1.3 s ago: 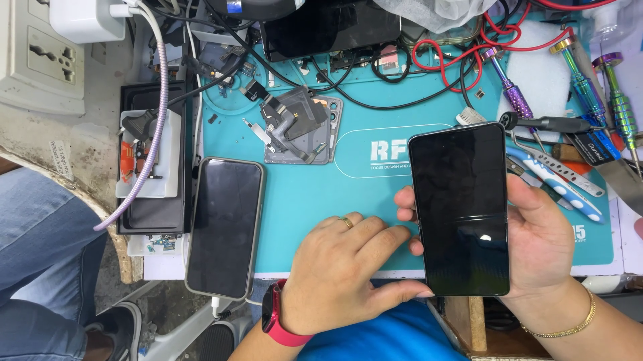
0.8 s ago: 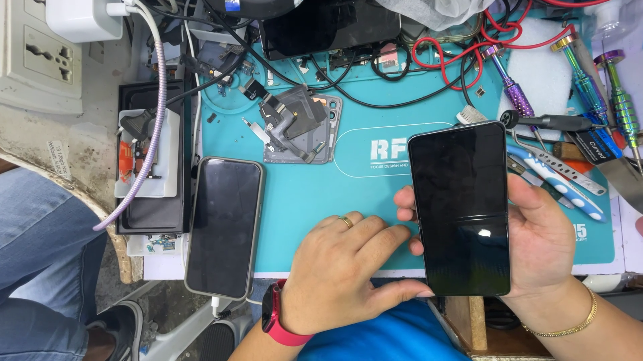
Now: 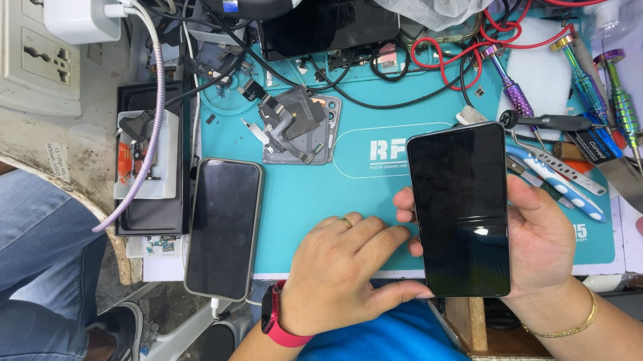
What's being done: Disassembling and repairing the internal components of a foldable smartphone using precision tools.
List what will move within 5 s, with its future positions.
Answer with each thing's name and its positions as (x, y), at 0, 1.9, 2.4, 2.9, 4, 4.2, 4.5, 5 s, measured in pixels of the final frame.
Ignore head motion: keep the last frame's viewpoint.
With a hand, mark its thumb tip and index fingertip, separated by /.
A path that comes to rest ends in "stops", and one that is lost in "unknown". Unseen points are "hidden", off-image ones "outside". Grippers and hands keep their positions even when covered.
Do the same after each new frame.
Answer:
foldable smartphone: (459, 211) (462, 208) (457, 207) (461, 216) (398, 221) (398, 223) (399, 224) (382, 210)
left hand: (431, 295)/(402, 238) (450, 335)/(417, 257) unknown
right hand: (506, 176)/(426, 164) (507, 175)/(425, 165) (507, 171)/(424, 158) (507, 178)/(422, 167) (435, 233)/(465, 155) (442, 227)/(467, 161) (448, 219)/(465, 166) (500, 166)/(536, 113)

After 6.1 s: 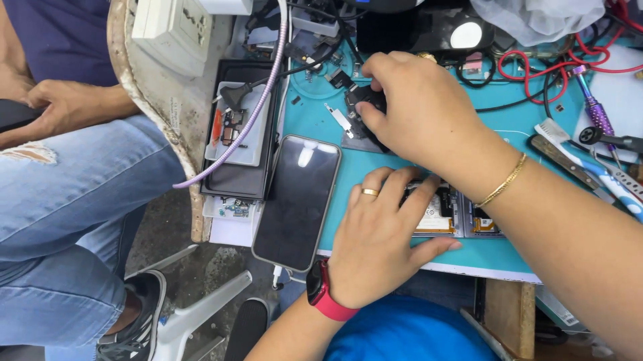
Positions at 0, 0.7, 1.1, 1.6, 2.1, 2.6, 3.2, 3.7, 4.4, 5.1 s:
black flex cable assembly: (352, 88) (450, 61) (456, 68) (464, 76) (471, 85) stops
black wireless charging coil plate: (364, 105) (364, 105) (367, 108) (408, 95) (430, 201) (427, 208) (423, 204) stops
left hand: (461, 243)/(433, 181) (457, 243)/(433, 182) (457, 243)/(433, 179) (388, 204)/(380, 176) (362, 229)/(376, 204) (364, 227)/(383, 212) (361, 230)/(384, 220) (384, 228)/(403, 213) (391, 218)/(404, 209) (387, 222)/(403, 206)
right hand: (364, 107)/(367, 81) (465, 69)/(450, 63) (376, 122)/(360, 80) (408, 88)/(405, 80) (418, 181)/(419, 184) (423, 182)/(416, 190) (416, 185)/(406, 192) (419, 186)/(413, 184) (433, 213)/(426, 211) (427, 213)/(423, 216)

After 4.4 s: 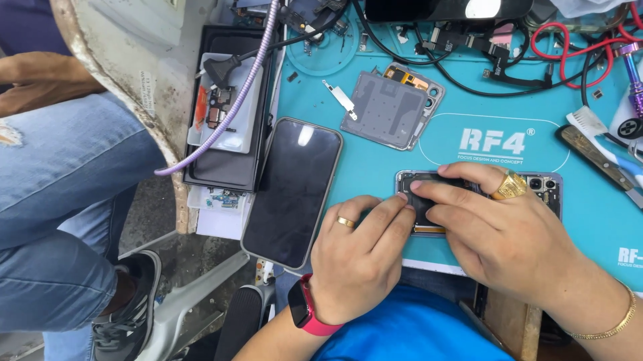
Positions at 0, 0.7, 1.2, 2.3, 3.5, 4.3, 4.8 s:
left hand: (395, 220)/(411, 209) (390, 224)/(410, 206) (382, 218)/(404, 202) (397, 224)/(426, 193) (437, 227)/(445, 191) (448, 232)/(437, 197) (429, 234)/(422, 211)
right hand: (443, 214)/(435, 212) (437, 215)/(431, 217) (445, 271)/(444, 268) (525, 228)/(513, 240) (481, 221)/(475, 223) (469, 176)/(477, 136) (339, 98)/(353, 84)

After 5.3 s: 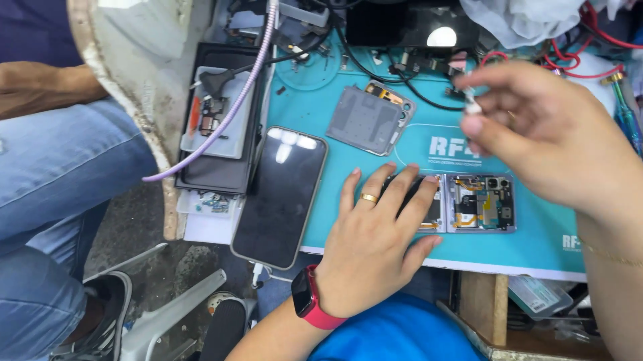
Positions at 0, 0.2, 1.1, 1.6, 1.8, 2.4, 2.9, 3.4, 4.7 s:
small silver metal bracket: (471, 103) (504, 190) (485, 198) (481, 199) (468, 203) stops
dark gray precision screwdriver: (585, 141) (585, 141) (585, 141) (585, 141) (585, 141) (585, 141) (584, 138) hidden (534, 201)
left hand: (441, 238)/(432, 179) (455, 241)/(456, 174) (465, 231)/(455, 184) (466, 230)/(457, 180) (469, 236)/(460, 177) (456, 228)/(455, 181) (458, 216)/(439, 175) (448, 215)/(431, 180) (460, 209)/(450, 196)
right hand: (457, 130)/(453, 93) (500, 188)/(498, 162) (488, 206)/(481, 181) (484, 203)/(483, 174) (496, 202)/(497, 176) (534, 261)/(539, 203) (604, 153)/(598, 127) unknown

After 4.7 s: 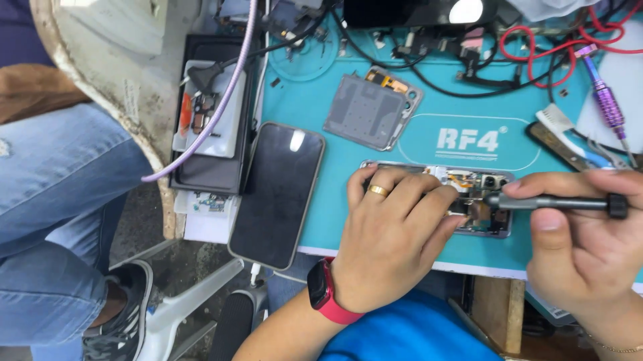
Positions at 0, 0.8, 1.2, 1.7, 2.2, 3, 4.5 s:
dark gray precision screwdriver: (553, 204) (558, 218) (584, 205) (579, 185) (551, 174) (550, 161) (560, 170)
left hand: (461, 214)/(452, 199) (450, 208)/(451, 210) (455, 207)/(449, 206) (480, 237)/(461, 236) (482, 238)/(457, 236) (363, 213)/(366, 213) (453, 218)/(446, 221)
right hand: (542, 209)/(532, 190) (544, 229)/(590, 204) (564, 220)/(611, 189) (556, 190)/(617, 159) (541, 189)/(576, 145) (514, 178)/(556, 126) (521, 188)/(566, 145)

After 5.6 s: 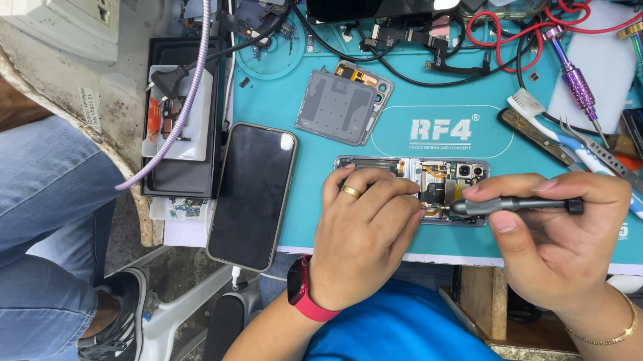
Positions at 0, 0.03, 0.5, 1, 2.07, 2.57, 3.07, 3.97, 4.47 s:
dark gray precision screwdriver: (514, 205) (515, 205) (565, 206) (548, 212) (504, 227) (499, 229) (501, 233) outside outside
left hand: (420, 204)/(415, 209) (421, 204)/(417, 207) (433, 225)/(449, 203) (433, 226)/(451, 203) unknown
right hand: (499, 216)/(549, 198) (502, 216)/(553, 197) (544, 216)/(617, 164) (525, 220)/(593, 169) (489, 247)/(502, 209) (485, 246)/(514, 210) (478, 247)/(516, 214) (631, 217)/outside outside

